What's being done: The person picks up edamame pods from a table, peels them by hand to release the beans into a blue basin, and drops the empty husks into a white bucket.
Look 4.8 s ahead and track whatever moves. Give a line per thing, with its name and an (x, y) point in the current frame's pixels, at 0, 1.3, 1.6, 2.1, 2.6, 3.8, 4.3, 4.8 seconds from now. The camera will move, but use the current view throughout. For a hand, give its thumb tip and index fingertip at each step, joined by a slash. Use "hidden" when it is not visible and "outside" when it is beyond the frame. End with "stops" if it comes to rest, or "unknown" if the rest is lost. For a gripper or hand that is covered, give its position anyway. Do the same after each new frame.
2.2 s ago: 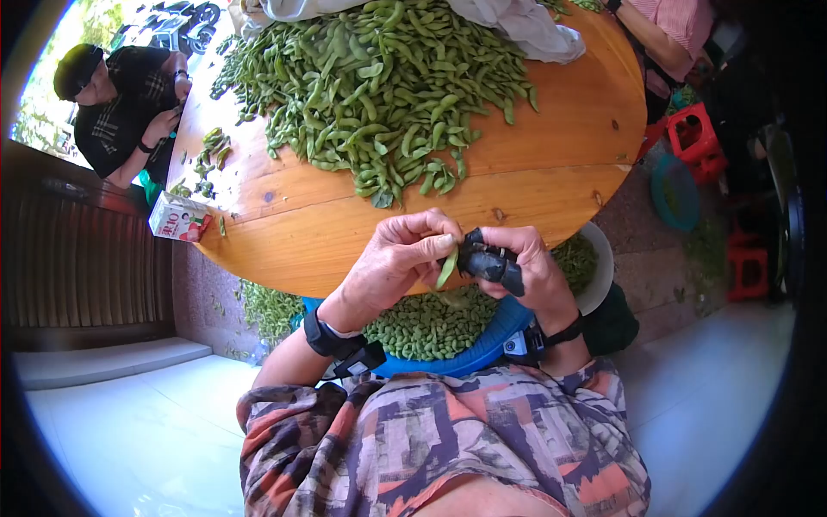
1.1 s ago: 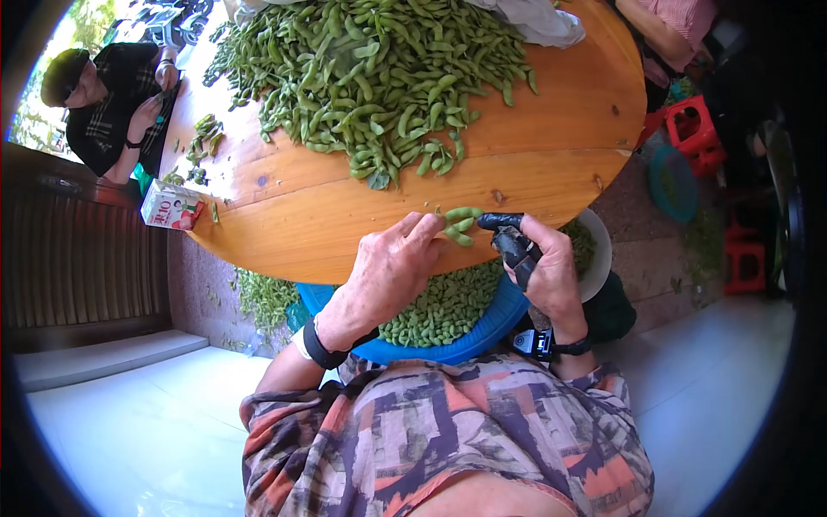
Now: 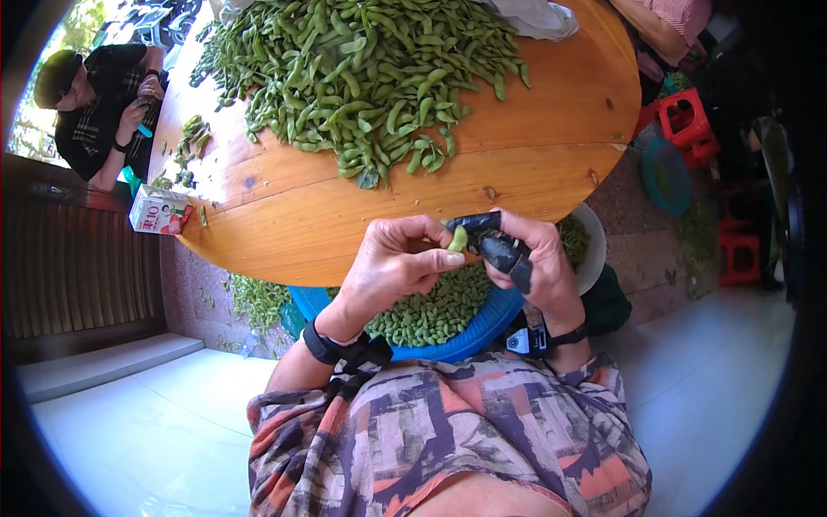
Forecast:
left hand: (458, 259)/(448, 255) (458, 266)/(449, 262) (455, 253)/(460, 258) (455, 244)/(461, 260) (449, 240)/(455, 256) (443, 253)/(451, 259) (430, 248)/(448, 241) (441, 240)/(456, 240)
right hand: (492, 250)/(476, 239) (494, 257)/(477, 232) (486, 254)/(470, 255) (491, 234)/(466, 226) (476, 244)/(457, 221) (469, 248)/(447, 222) (467, 239)/(457, 207) (462, 239)/(448, 205)

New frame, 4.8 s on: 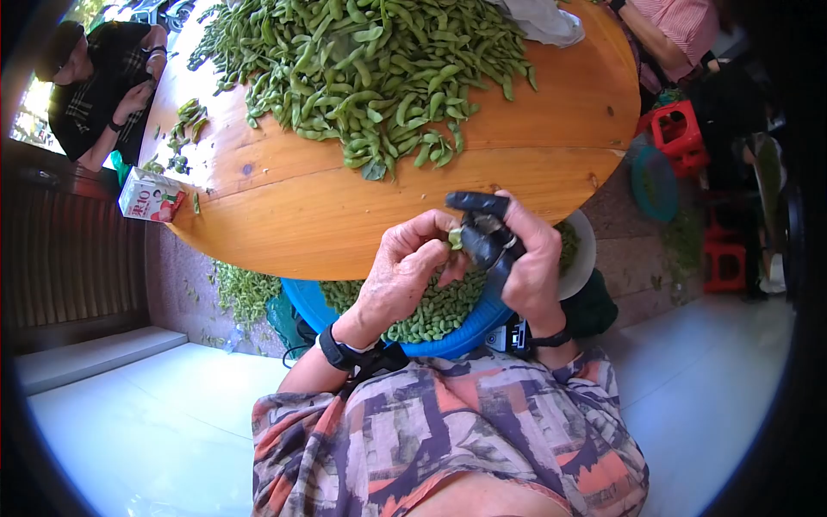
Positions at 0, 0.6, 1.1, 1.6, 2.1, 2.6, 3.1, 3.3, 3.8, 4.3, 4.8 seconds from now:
cluster of green edamame pods on a stem: (456, 239) (481, 238) (481, 231) (494, 224) (506, 224) (457, 228) (461, 226) (448, 223) (479, 215) (471, 241) (475, 242)
left hand: (453, 234)/(467, 235) (480, 259)/(481, 258) (469, 248)/(473, 260) (467, 253)/(485, 250) (478, 267)/(484, 262) (468, 257)/(463, 245) (472, 262)/(473, 250) (465, 256)/(456, 247) (474, 251)/(475, 250) (470, 256)/(466, 262) (472, 256)/(465, 262)
right hand: (476, 234)/(464, 198) (497, 223)/(485, 189) (500, 246)/(478, 215) (508, 224)/(497, 187) (546, 212)/(528, 178) (495, 264)/(494, 237) (496, 229)/(489, 202) (505, 242)/(500, 219) (497, 233)/(485, 209) (504, 248)/(485, 241) (507, 251)/(494, 257)

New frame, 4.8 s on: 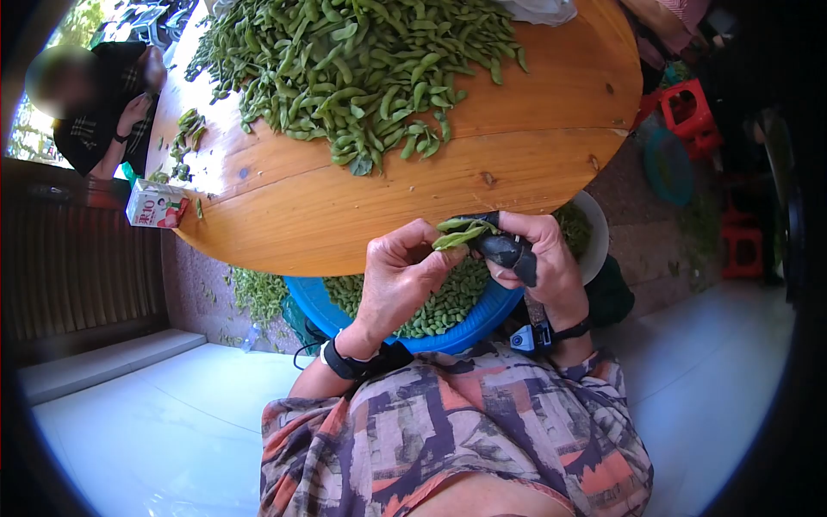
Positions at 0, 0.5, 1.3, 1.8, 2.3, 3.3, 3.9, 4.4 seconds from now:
cluster of green edamame pods on a stem: (461, 233) (475, 252) (463, 228) (457, 210) (447, 229) (441, 227) (441, 214) (447, 222)
left hand: (459, 248)/(453, 253) (464, 249)/(470, 253) (444, 237)/(443, 250) (457, 235)/(450, 228) (444, 226)/(449, 227) (436, 240)/(447, 225) (439, 232)/(449, 231) (441, 228)/(453, 231)
right hand: (495, 241)/(482, 247) (503, 232)/(482, 240) (489, 224)/(471, 245) (492, 246)/(489, 225) (475, 263)/(464, 245) (484, 263)/(474, 247) (451, 250)/(461, 234) (472, 247)/(471, 229)

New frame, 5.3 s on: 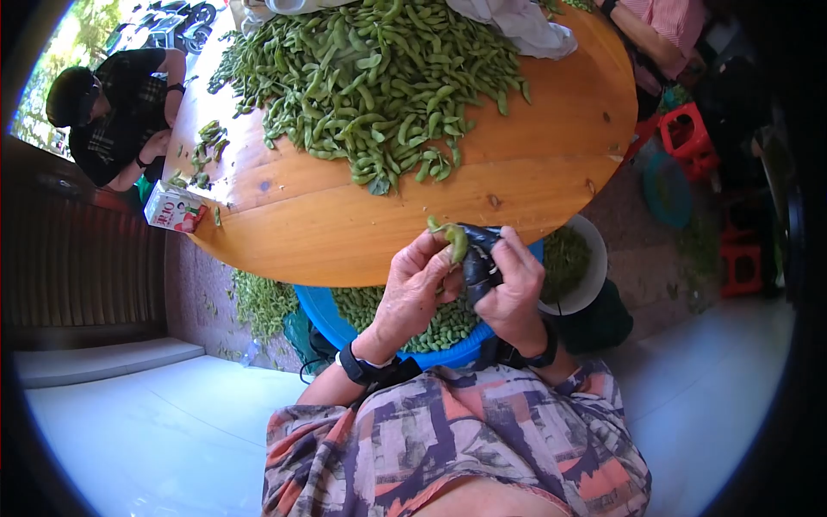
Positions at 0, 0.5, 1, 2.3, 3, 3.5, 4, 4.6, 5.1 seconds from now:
cluster of green edamame pods on a stem: (451, 237) (452, 243) (462, 234) (469, 235) (465, 246) (471, 234) (444, 239) hidden hidden
left hand: (447, 245)/(456, 241) (459, 251)/(466, 263) (454, 255)/(465, 272) (460, 260)/(460, 256) (469, 267)/(467, 272) (460, 261)/(469, 277) (441, 261)/(453, 262) (345, 199)/(354, 185) (358, 189)/(363, 174)
right hand: (472, 259)/(477, 242) (472, 258)/(472, 238) (476, 254)/(468, 246) (496, 273)/(483, 255) (505, 256)/(479, 260) (492, 277)/(475, 257) (476, 279)/(469, 255) (627, 262)/(627, 245) (504, 251)/(487, 229)

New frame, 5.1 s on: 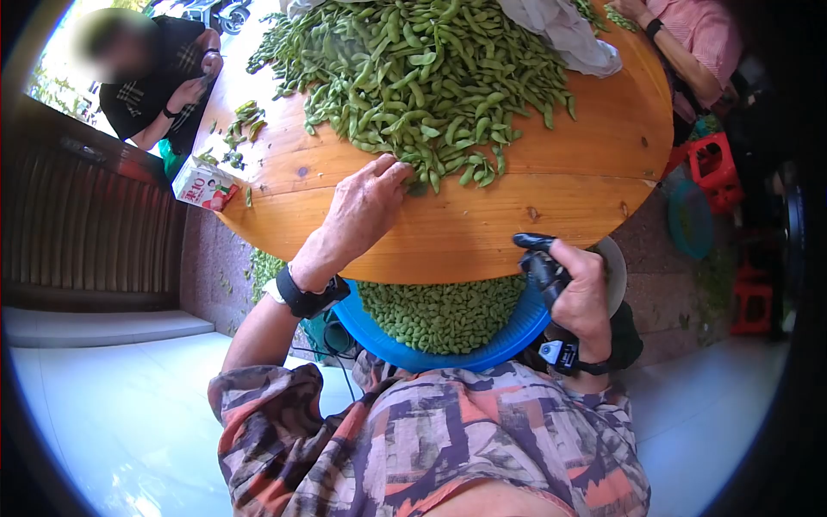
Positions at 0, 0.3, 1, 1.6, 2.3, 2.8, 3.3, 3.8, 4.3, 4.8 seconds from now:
green edamame pod: (406, 173) (447, 234) (493, 256) (488, 255) (475, 260) hidden hidden hidden hidden hidden
small dark green leaf: (416, 187) (416, 187) (416, 187) (416, 187) (416, 187) (416, 187) (490, 219) (501, 214) (619, 176) (619, 176)
green edamame pod: hidden hidden hidden hidden hidden hidden hidden (420, 168) (454, 182) (484, 228)
left hand: (401, 186)/(408, 171) (435, 243)/(431, 235) (479, 263)/(465, 257) (477, 246)/(484, 264) (472, 262)/(479, 247) (413, 231)/(412, 210) (466, 241)/(482, 221) (413, 182)/(431, 170) (443, 193)/(452, 181) (470, 236)/(473, 236)
right hand: (540, 264)/(526, 240) (489, 256)/(469, 240) (514, 256)/(488, 257) (506, 273)/(491, 250) (501, 292)/(496, 268) (645, 281)/(645, 254) (574, 252)/(565, 227) (493, 253)/(480, 232) (535, 230)/(522, 196) (504, 241)/(484, 227)

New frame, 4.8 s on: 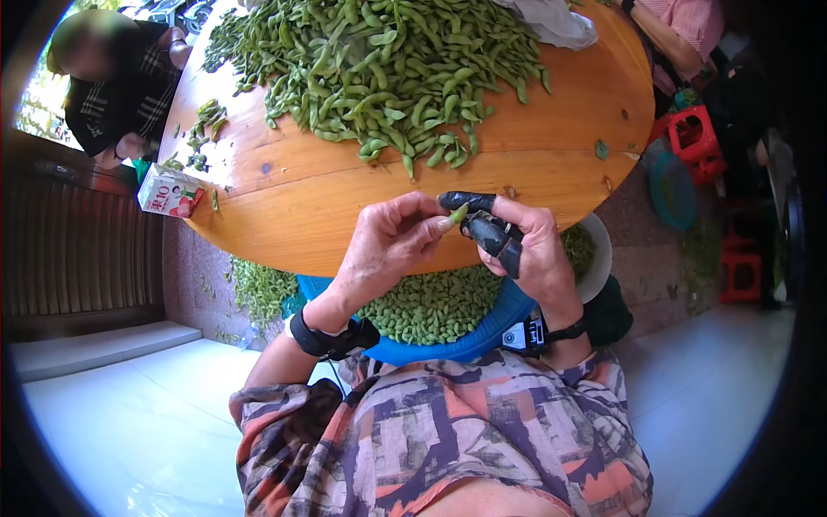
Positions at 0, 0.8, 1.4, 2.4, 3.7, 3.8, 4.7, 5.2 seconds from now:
green edamame pod: (459, 213) (458, 230) (446, 233) hidden hidden hidden hidden hidden
green edamame pod: (408, 165) (408, 165) (408, 165) (449, 223) hidden hidden hidden hidden
green edamame pod: hidden hidden hidden hidden hidden hidden (370, 155) (459, 228)
left hand: (444, 222)/(447, 222) (454, 233)/(456, 248) (447, 239)/(462, 229) (450, 237)/(442, 230) (427, 298)/(440, 281) (460, 293)/(464, 256) (357, 182)/(357, 166) (453, 237)/(454, 233)
right hand: (480, 226)/(458, 212) (483, 244)/(466, 231) (474, 263)/(469, 239) (490, 235)/(472, 214) (492, 275)/(474, 240) (477, 272)/(466, 232) (526, 237)/(521, 215) (478, 246)/(462, 209)

